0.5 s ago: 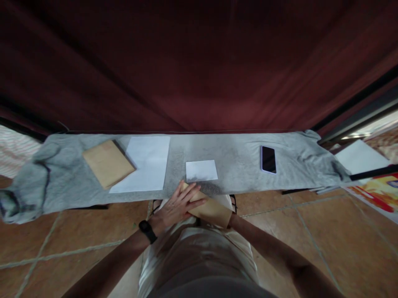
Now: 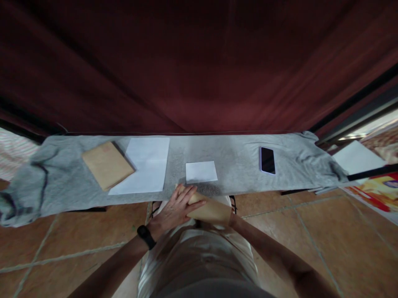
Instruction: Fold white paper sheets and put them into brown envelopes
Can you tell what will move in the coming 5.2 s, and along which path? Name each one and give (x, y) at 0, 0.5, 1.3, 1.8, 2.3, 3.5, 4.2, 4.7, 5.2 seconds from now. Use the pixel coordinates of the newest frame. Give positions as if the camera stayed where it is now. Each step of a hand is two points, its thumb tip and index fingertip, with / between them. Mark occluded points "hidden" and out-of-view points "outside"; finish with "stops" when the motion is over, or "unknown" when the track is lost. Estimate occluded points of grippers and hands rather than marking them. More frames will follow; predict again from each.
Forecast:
brown envelope: (204, 207) (189, 195) (172, 186) (172, 184) (171, 186) (182, 187) (185, 186) (187, 187) (191, 172)
small folded white paper: (201, 172) (201, 172) (202, 169) (213, 166) (212, 178) (210, 178) (213, 176) (216, 177) hidden
left hand: (192, 220)/(205, 201) (189, 205)/(200, 190) (176, 193)/(175, 176) (176, 192)/(173, 174) (176, 193)/(174, 176) (184, 195)/(189, 179) (187, 194)/(190, 178) (188, 195)/(193, 179) (193, 191)/(181, 172)

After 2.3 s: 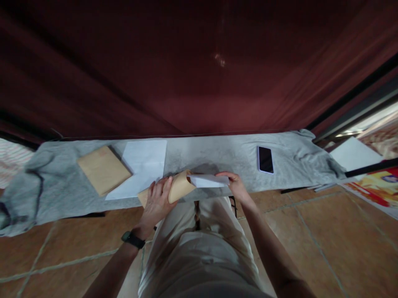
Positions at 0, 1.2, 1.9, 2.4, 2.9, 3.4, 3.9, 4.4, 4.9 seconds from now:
brown envelope: (169, 189) (180, 190) (183, 189) (185, 190) (189, 175) (194, 165) (202, 160) (199, 165) (199, 164)
left hand: (175, 196)/(171, 178) (182, 198)/(187, 182) (185, 197)/(188, 180) (186, 198)/(191, 181) (191, 194)/(178, 174) (207, 189)/(204, 185) (200, 180)/(198, 177) (192, 180)/(190, 175) (205, 168)/(204, 158)
right hand: (222, 181)/(217, 177) (204, 186)/(201, 188) (206, 186)/(207, 180) (207, 186)/(206, 184) (211, 182)/(210, 180) (211, 183)/(212, 180) (216, 179)/(217, 177) (208, 185)/(203, 178) (206, 188)/(201, 180)

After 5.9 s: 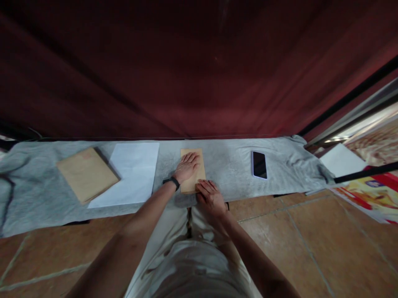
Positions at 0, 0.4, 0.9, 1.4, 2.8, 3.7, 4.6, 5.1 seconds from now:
brown envelope: (193, 171) (193, 169) (193, 169) (193, 169) (198, 163) (239, 160) stops
left hand: (198, 166)/(200, 158) (191, 184)/(196, 178) (192, 204)/(195, 193) (191, 204)/(194, 191) (204, 183)/(199, 172) (197, 193)/(199, 191) (165, 190)/(167, 184) (151, 191)/(150, 189)
right hand: (200, 195)/(195, 187) (201, 191)/(197, 189) (202, 187)/(200, 186) (194, 200)/(191, 190) (211, 185)/(207, 184) (238, 172)/(241, 178) (242, 185)/(242, 183) (227, 188)/(226, 186)

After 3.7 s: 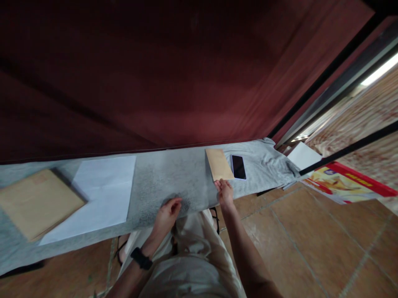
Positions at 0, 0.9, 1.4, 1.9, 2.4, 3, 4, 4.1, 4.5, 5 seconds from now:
white paper sheet: (98, 195) (98, 195) (98, 194) (95, 196) (164, 189) (172, 184) stops
left hand: (179, 205)/(182, 201) (144, 206)/(146, 200) (127, 211)/(126, 208) (117, 207)/(120, 203) (187, 207)/(190, 204) (180, 205)/(180, 201) (171, 202)/(172, 192) (170, 202)/(172, 192) (173, 204)/(175, 192) (168, 213)/(166, 198)
right hand: (219, 177)/(223, 183) (225, 189)/(225, 187) (210, 194)/(209, 192) (211, 195)/(208, 193) (197, 189)/(194, 190) (196, 184)/(191, 181) (187, 190)/(184, 180) (181, 195)/(177, 186) (178, 201)/(175, 191) (189, 202)/(187, 191)

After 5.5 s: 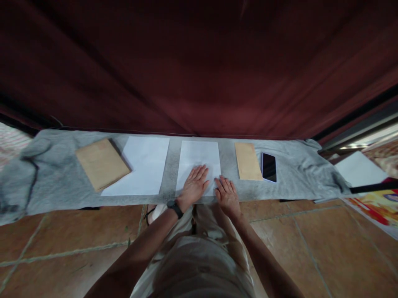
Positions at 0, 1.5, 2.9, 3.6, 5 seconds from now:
white paper sheet: (200, 167) (199, 168) (198, 175) (198, 174) (199, 164)
left hand: (207, 182)/(207, 170) (184, 189)/(187, 177) (178, 205)/(188, 200) (176, 190)/(181, 189) (179, 167)/(178, 171)
right hand: (217, 191)/(215, 180) (221, 177)/(217, 167) (221, 203)/(212, 195) (218, 191)/(214, 189) (217, 167)/(218, 171)

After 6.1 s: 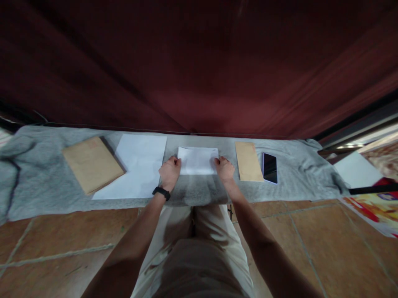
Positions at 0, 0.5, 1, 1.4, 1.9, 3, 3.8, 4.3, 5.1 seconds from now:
left hand: (179, 160)/(177, 163) (179, 158)/(176, 162) (179, 159)/(175, 160) (179, 158)/(175, 160) (180, 158)/(175, 159) (200, 169)/(200, 160) (195, 173)/(197, 164) stops
right hand: (217, 160)/(220, 163) (217, 159)/(220, 161) (216, 158)/(220, 159) (217, 158)/(220, 158) (205, 163)/(206, 155) (205, 166)/(205, 159) (200, 169)/(197, 161) (217, 166)/(217, 159) (217, 164)/(216, 167)

